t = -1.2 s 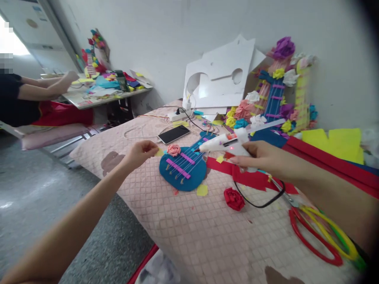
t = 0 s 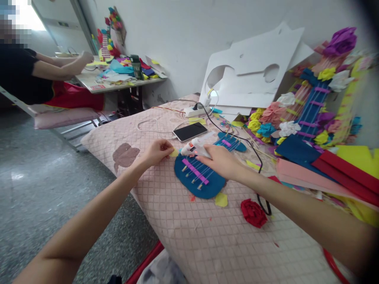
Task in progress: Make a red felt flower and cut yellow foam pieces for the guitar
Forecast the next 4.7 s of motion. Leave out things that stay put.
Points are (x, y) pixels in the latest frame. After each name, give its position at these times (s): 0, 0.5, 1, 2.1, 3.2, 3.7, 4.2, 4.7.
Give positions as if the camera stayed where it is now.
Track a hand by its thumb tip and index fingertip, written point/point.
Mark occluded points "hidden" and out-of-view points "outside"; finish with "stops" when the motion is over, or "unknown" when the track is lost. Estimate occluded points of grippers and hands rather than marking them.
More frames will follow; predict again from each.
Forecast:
white hot glue gun: (199, 145) (201, 146) (202, 146) (217, 149) (241, 144) (206, 146) (200, 146) (199, 147)
small yellow foam leaf: (221, 200) (221, 200) (221, 200) (221, 200) hidden (169, 156) (177, 157) (174, 157)
left hand: (174, 150)/(172, 151) (175, 150)/(173, 150) (178, 150)/(175, 151) (182, 153)/(177, 147) (227, 203)/(225, 206) (167, 159)/(168, 156) (169, 156)/(173, 158) (167, 159)/(171, 159)
right hand: (197, 156)/(200, 157) (199, 159)/(204, 160) (201, 159)/(207, 161) (217, 160)/(227, 166) (240, 158)/(237, 158) (206, 160)/(205, 159) (197, 159)/(202, 160) (197, 158)/(201, 159)

